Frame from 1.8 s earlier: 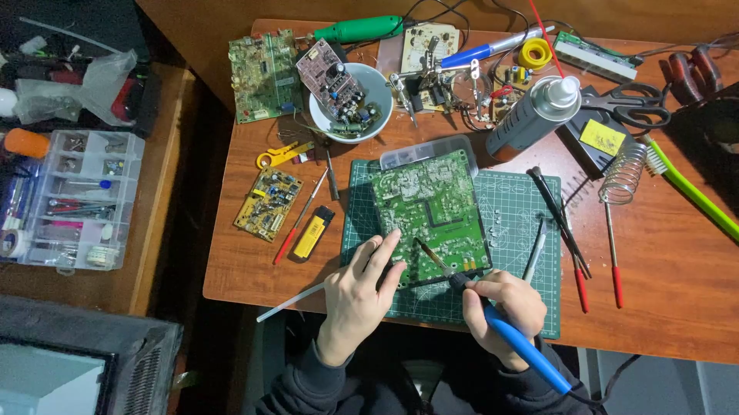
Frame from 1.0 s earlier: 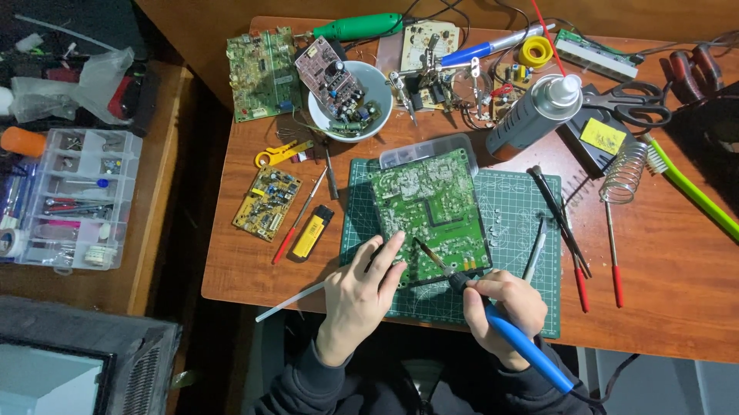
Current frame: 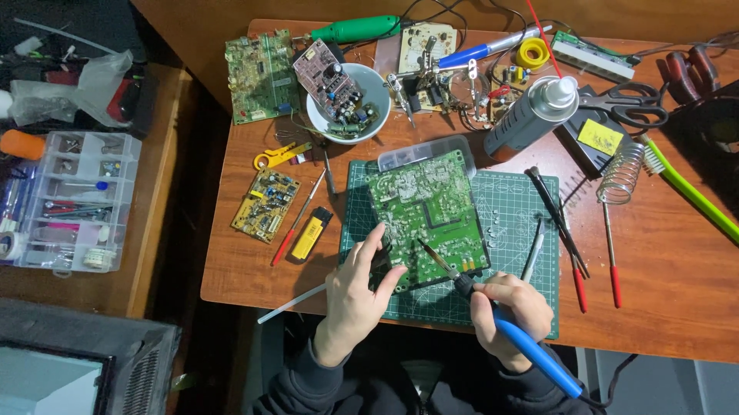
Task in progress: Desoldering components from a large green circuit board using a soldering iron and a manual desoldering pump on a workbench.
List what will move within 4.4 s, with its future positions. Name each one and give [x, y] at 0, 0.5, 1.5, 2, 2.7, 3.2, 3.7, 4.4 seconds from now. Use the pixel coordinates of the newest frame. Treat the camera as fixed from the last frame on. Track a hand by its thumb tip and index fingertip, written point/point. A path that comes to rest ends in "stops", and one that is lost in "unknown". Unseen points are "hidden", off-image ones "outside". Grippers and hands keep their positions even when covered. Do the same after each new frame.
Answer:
left hand: [404, 266]/[382, 228] [403, 272]/[384, 251] [405, 273]/[386, 254] stops

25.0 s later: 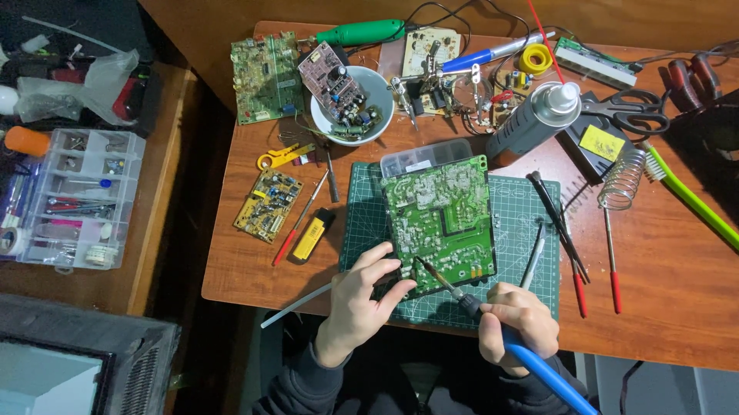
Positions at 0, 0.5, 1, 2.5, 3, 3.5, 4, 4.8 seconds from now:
right hand: [486, 309]/[485, 318] [490, 310]/[488, 316] [492, 310]/[489, 316] [497, 324]/[490, 324] [503, 318]/[498, 321] stops

